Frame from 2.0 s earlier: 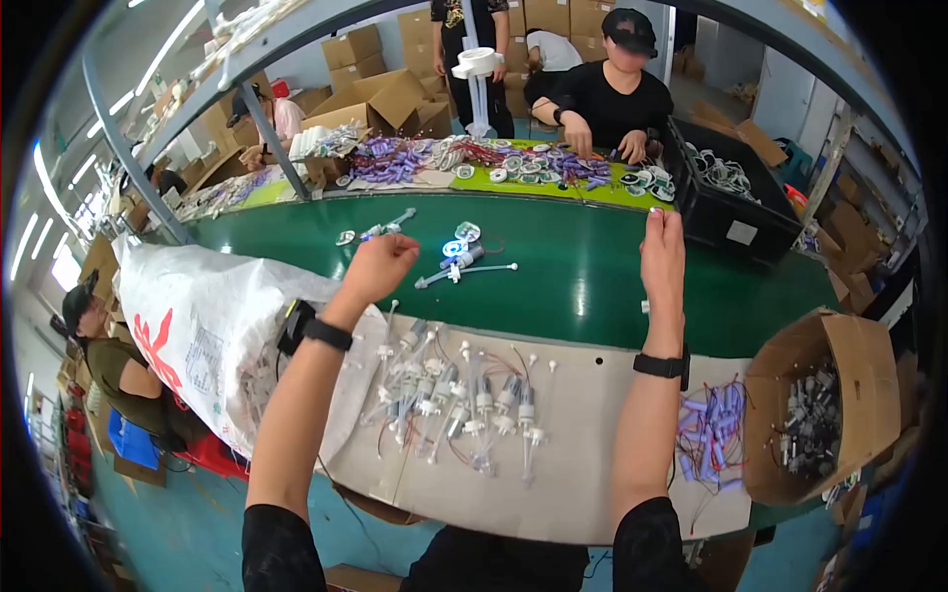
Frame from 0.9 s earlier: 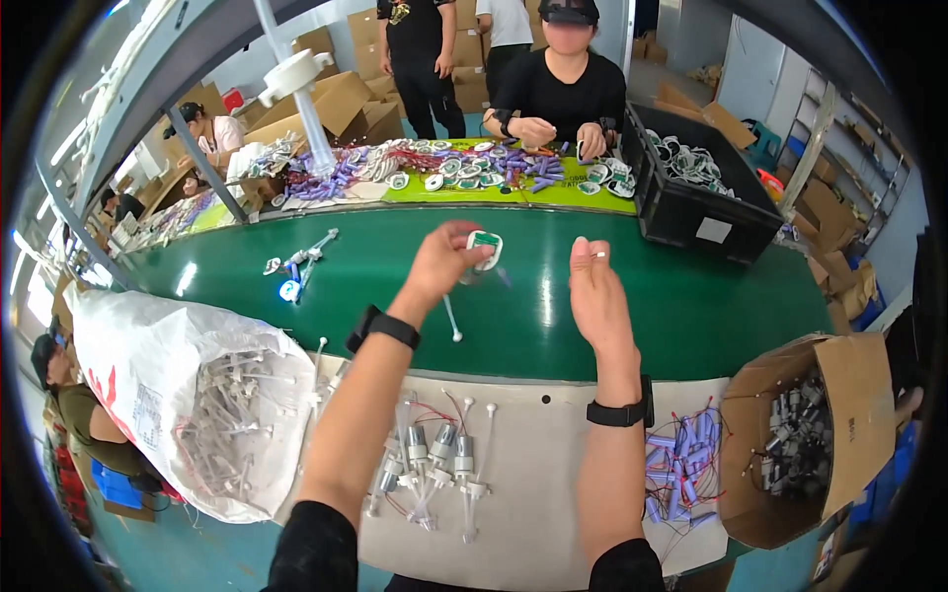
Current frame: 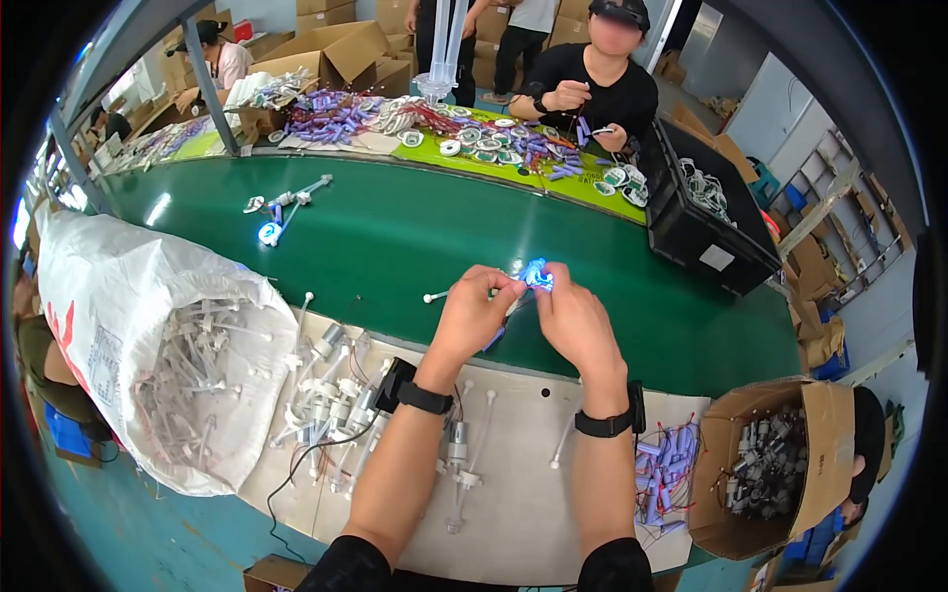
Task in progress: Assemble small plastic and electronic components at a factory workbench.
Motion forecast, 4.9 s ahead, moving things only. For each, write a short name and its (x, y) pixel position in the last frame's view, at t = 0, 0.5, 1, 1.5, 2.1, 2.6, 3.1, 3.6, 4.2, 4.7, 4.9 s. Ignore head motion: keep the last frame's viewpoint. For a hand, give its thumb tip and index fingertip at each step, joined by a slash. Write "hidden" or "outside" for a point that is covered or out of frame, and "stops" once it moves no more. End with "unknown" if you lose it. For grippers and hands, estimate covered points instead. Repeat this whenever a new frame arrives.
white-cased circuit board wired to a battery, pump and lit blue LED: (512, 280) (513, 285) (510, 287) (508, 286) (502, 280) (514, 286) (517, 278) (517, 276) (516, 278) (485, 221) (474, 200)
small pump motor with red wire and attached tube: hidden (564, 345) (564, 342) (566, 347) (569, 345) (565, 347) (564, 346) (560, 346) (560, 344) (581, 332) (584, 332)
left hand: (523, 289)/(512, 295) (516, 280)/(511, 288) (516, 286)/(513, 287) (516, 290)/(511, 286) (503, 280)/(498, 262) (503, 276)/(502, 263) (512, 277)/(516, 263) (510, 264)/(516, 258) (515, 265)/(518, 260) (470, 212)/(479, 207) (456, 189)/(462, 182)
right hand: (546, 292)/(552, 279) (527, 290)/(525, 284) (528, 287)/(528, 283) (528, 293)/(527, 289) (540, 281)/(541, 277) (535, 282)/(535, 275) (535, 284)/(533, 280) (531, 277)/(530, 273) (537, 278)/(535, 274) (572, 262)/(568, 261) (576, 261)/(571, 260)

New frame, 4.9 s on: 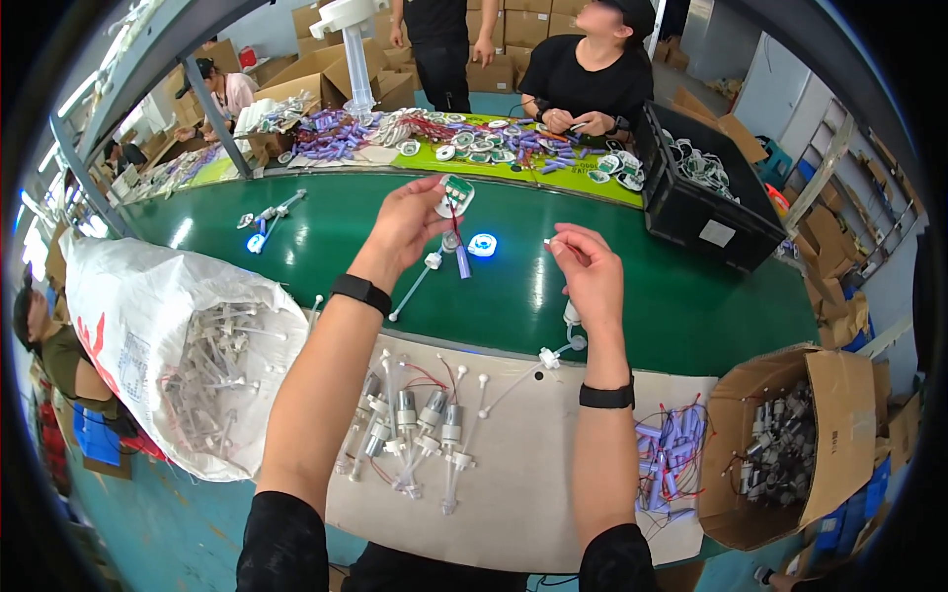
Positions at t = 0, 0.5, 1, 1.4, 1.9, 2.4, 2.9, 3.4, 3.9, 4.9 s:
white-cased circuit board wired to a battery, pump and lit blue LED: (455, 195) (389, 170) (301, 236) stops
small pump motor with red wire and attached tube: (572, 312) (581, 311) (585, 311) (590, 326) (594, 431) (627, 432) (543, 425) (565, 420) (548, 442) (554, 436)
left hand: (440, 187)/(447, 181) (375, 167)/(382, 161) (316, 210)/(318, 213) (348, 328)/(352, 306) (467, 477)/(471, 453) (493, 467)/(494, 434) (461, 448)/(462, 418) (500, 361)/(513, 341) (527, 406)/(525, 375) (520, 393)/(519, 383)
right hand: (558, 243)/(554, 243) (566, 242)/(564, 240) (573, 240)/(569, 237) (590, 240)/(584, 231) (604, 349)/(594, 342) (687, 360)/(679, 352) (569, 353)/(561, 346) (590, 351)/(583, 339) (559, 388)/(558, 386) (555, 381)/(556, 373)

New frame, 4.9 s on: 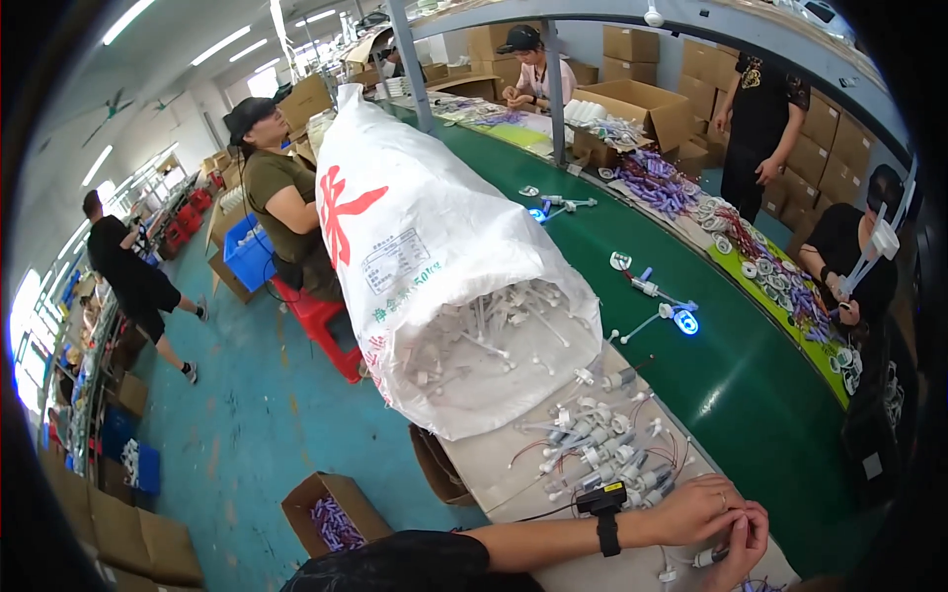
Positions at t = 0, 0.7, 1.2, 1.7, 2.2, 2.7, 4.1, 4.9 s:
small pump motor with red wire and attached tube: (708, 556) (755, 517) (791, 513) (783, 510) (765, 532) (765, 535) (737, 546) (737, 546)
left hand: (736, 515)/(739, 507) (728, 514)/(736, 509) (727, 514)/(734, 507) (726, 501)/(734, 493) (711, 506)/(718, 495) (676, 568)/(693, 557) (677, 520)/(687, 496) (695, 528)/(705, 503)
right hand: (741, 518)/(745, 512) (731, 519)/(734, 512) (732, 520)/(734, 514) (736, 514)/(736, 509) (733, 516)/(751, 499) (783, 530)/(785, 518) unknown

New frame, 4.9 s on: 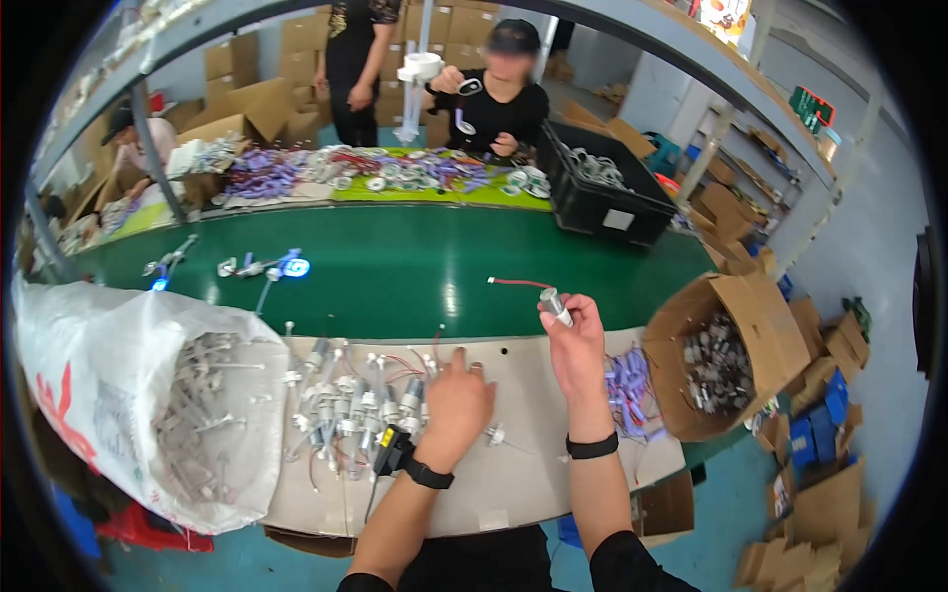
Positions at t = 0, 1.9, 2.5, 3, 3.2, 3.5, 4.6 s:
small silver and white pump motor with red wire: (555, 305) (514, 335) (518, 331) (510, 323) (521, 329) (522, 334) (516, 339)
clear tube with white plastic valve: hidden hidden (234, 335) (446, 310) (466, 337) (471, 354) (465, 355)
left hand: (487, 388)/(471, 367) (201, 362)/(200, 360) (230, 327)/(240, 335) (433, 310)/(452, 313) (481, 342)/(470, 330) (488, 358)/(477, 341) (487, 359)/(481, 347)
right hand: (548, 319)/(565, 307) (523, 333)/(513, 313) (528, 330)/(517, 309) (522, 324)/(512, 313) (525, 330)/(518, 316) (526, 336)/(521, 324) (515, 342)/(516, 329)

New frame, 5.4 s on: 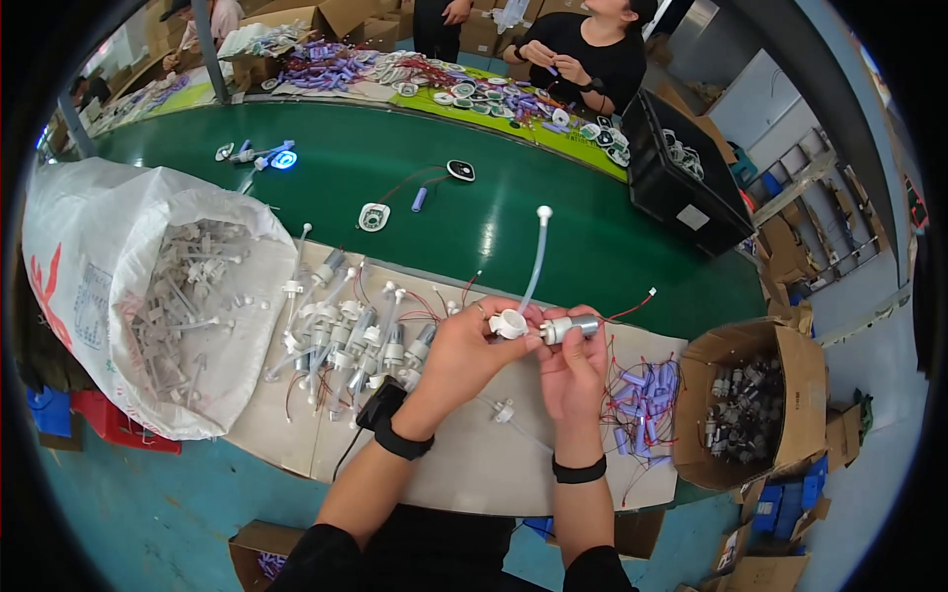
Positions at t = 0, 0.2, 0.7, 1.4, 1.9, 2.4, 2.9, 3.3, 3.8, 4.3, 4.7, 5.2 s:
small silver and white pump motor with red wire: (570, 327) (566, 335) (608, 259) (577, 253) (599, 280) (570, 261) (550, 257) hidden hidden hidden hidden hidden
clear tube with white plastic valve: (510, 324) (507, 330) (563, 286) (564, 262) (566, 277) (542, 273) (539, 263) (535, 253) (522, 249) (525, 250) (520, 252) (512, 253)
black and white cased circuit board wired to a purple battery: (461, 170) (461, 170) (461, 170) (502, 171) (517, 172) (478, 213) (495, 207) (494, 203) (492, 205) (495, 209) stops
left hand: (533, 341)/(529, 317) (533, 342)/(527, 320) (472, 297)/(460, 264) (441, 177)/(442, 166) (512, 180)/(507, 164) (494, 224)/(478, 189) (491, 223)/(482, 188) (486, 223)/(490, 222) (490, 228)/(486, 225) (481, 219)/(475, 200) (487, 221)/(482, 203) (484, 226)/(483, 206)
right hand: (575, 331)/(576, 312) (568, 337)/(572, 317) (626, 219)/(615, 210) (583, 226)/(575, 215) (630, 230)/(607, 244) (590, 216)/(581, 212) (539, 226)/(537, 219) (522, 229)/(521, 223) (509, 232)/(510, 230) (512, 227)/(512, 221) stops

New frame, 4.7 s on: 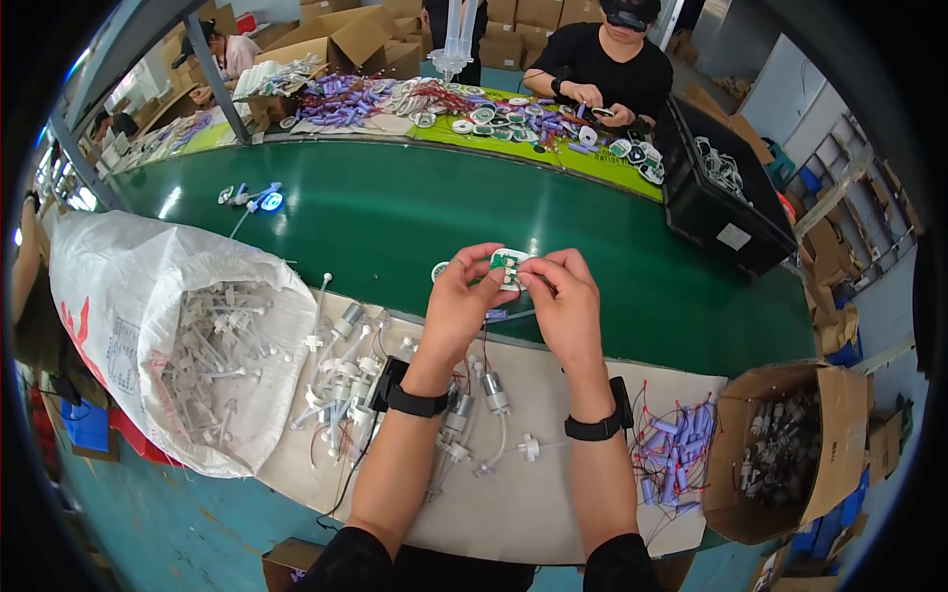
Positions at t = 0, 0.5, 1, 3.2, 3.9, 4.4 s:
small silver and white pump motor with red wire: hidden hidden (508, 272) (363, 255) stops
clear tube with white plastic valve: (532, 312) (523, 315) (534, 283) (391, 257) stops
black and white cased circuit board wired to a purple battery: (510, 269) (508, 272) (481, 208) (316, 237) stops
left hand: (503, 270)/(499, 249) (502, 275)/(501, 252) (472, 202)/(475, 185) (497, 478)/(512, 455) (243, 355)/(235, 333) (236, 323)/(219, 310)
right hand: (528, 274)/(528, 268) (524, 277)/(523, 269) (619, 261)/(626, 236) (780, 402)/(781, 402) (555, 375)/(557, 329) unknown

